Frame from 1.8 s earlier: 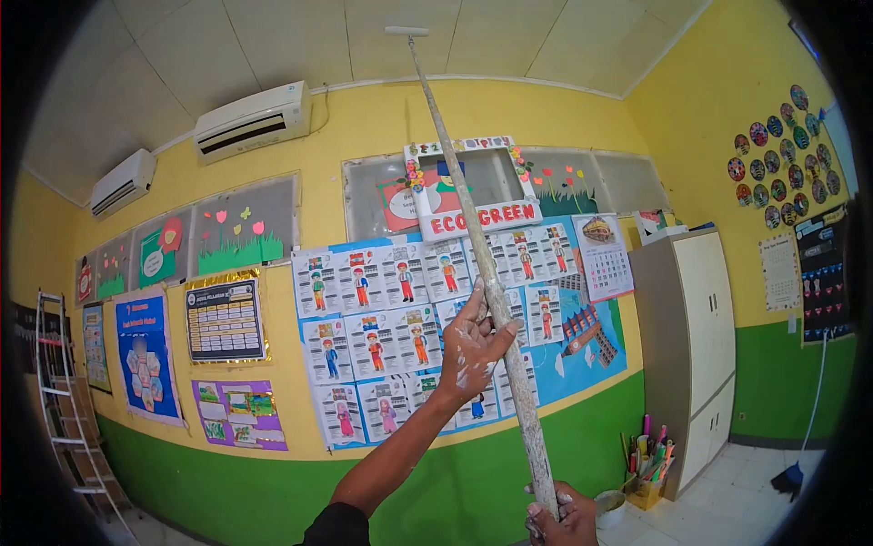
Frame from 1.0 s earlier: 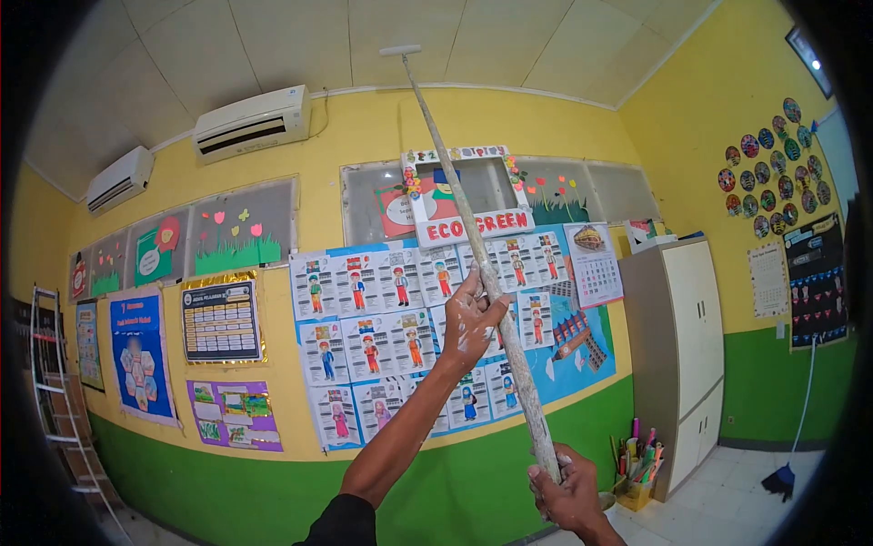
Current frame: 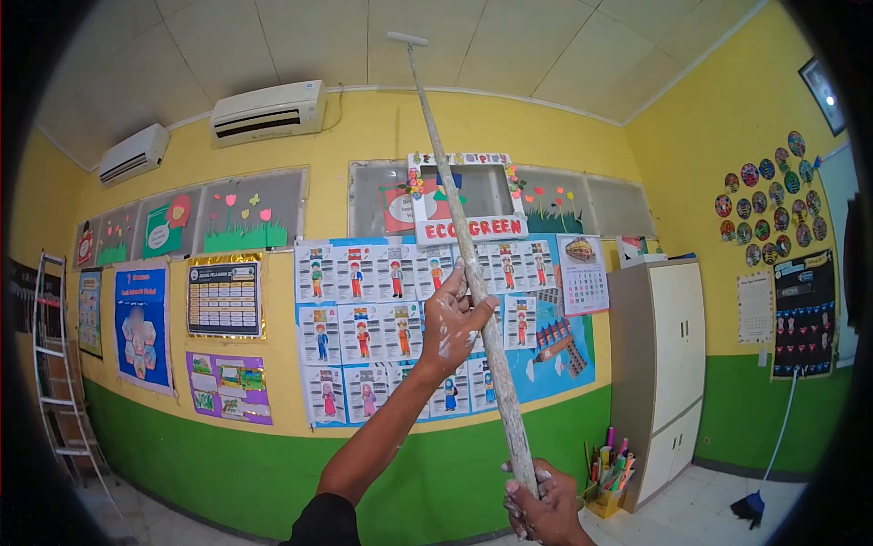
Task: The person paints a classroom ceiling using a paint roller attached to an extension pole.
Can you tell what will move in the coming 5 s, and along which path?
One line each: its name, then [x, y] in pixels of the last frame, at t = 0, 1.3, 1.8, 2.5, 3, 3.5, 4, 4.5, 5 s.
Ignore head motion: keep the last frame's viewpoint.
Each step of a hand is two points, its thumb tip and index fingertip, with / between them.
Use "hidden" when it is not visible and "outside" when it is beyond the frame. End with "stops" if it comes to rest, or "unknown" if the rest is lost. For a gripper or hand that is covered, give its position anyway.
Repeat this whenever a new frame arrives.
paint roller on a long extension pole: [472, 266] [412, 279] [388, 275] [352, 278] [350, 278] [374, 265] [345, 260] [288, 276] [257, 281]
left hand: [496, 302]/[472, 265] [434, 326]/[413, 283] [410, 311]/[398, 276] [371, 297]/[369, 275] [369, 318]/[362, 287] [403, 338]/[381, 282] [371, 358]/[352, 294] [313, 311]/[309, 275] [278, 305]/[283, 276]
right hand: [512, 483]/[506, 467] [442, 505]/[445, 486] [414, 464]/[414, 450] [359, 399]/[365, 393] [367, 449]/[371, 436] [408, 537]/[414, 518] outside/[382, 538] [293, 463]/[303, 452] [254, 430]/[266, 424]

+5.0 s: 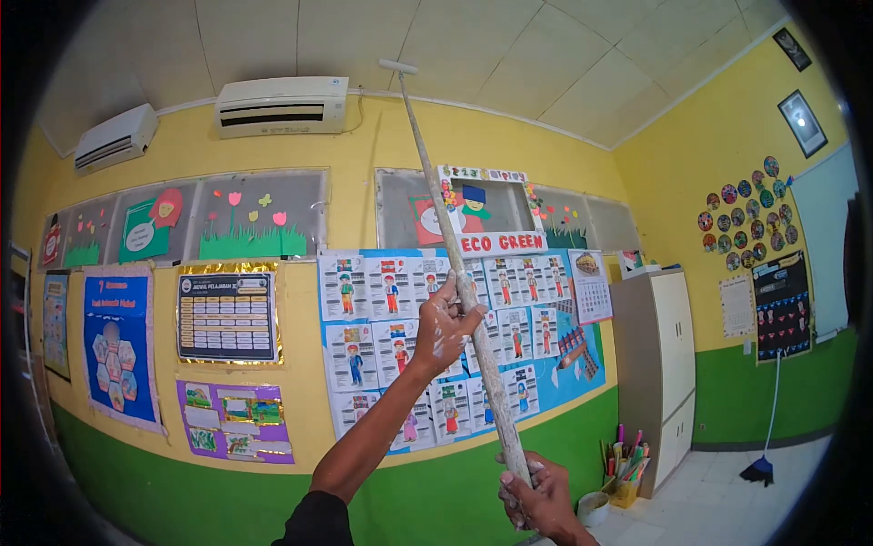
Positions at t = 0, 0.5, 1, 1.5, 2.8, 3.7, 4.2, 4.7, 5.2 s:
paint roller on a long extension pole: [461, 277] [538, 268] [494, 278] [412, 290] [406, 293] [527, 274] [635, 249] [609, 212] [779, 168]
left hand: [486, 308]/[468, 274] [575, 334]/[525, 279] [521, 320]/[487, 275] [431, 310]/[422, 285] [424, 311]/[406, 284] [551, 310]/[524, 271] [677, 315]/[611, 255] [638, 261]/[574, 206] [808, 236]/[738, 169]
right hand: [503, 476]/[501, 462] [599, 540]/[591, 517] [550, 522]/[543, 498] [440, 448]/[443, 437] [439, 445]/[439, 433] [592, 499]/[583, 478] [701, 536]/[690, 511] [693, 538]/[681, 506] unknown

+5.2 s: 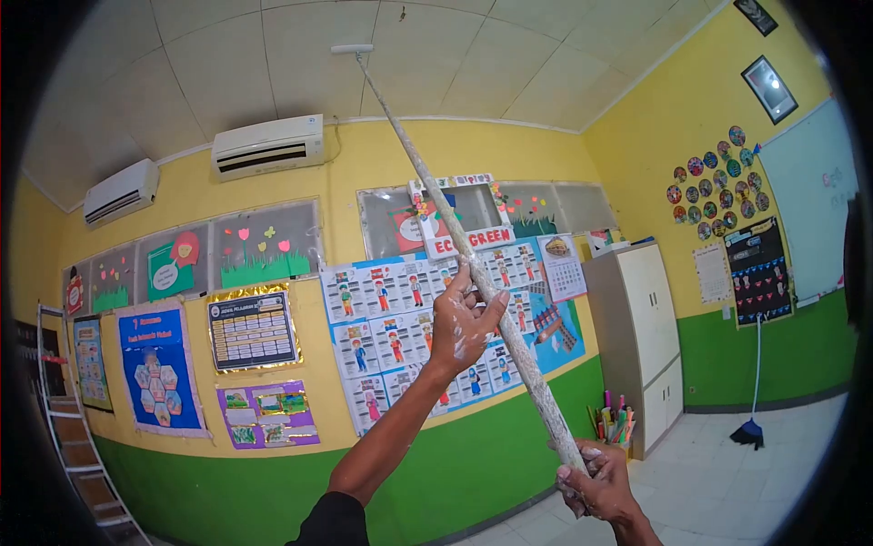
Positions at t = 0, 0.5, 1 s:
paint roller on a long extension pole: [475, 268] [538, 243] [478, 247]
left hand: [507, 295]/[475, 258] [569, 276]/[516, 238] [504, 277]/[476, 242]
right hand: [559, 473]/[556, 449] [636, 478]/[622, 455] [567, 456]/[556, 431]

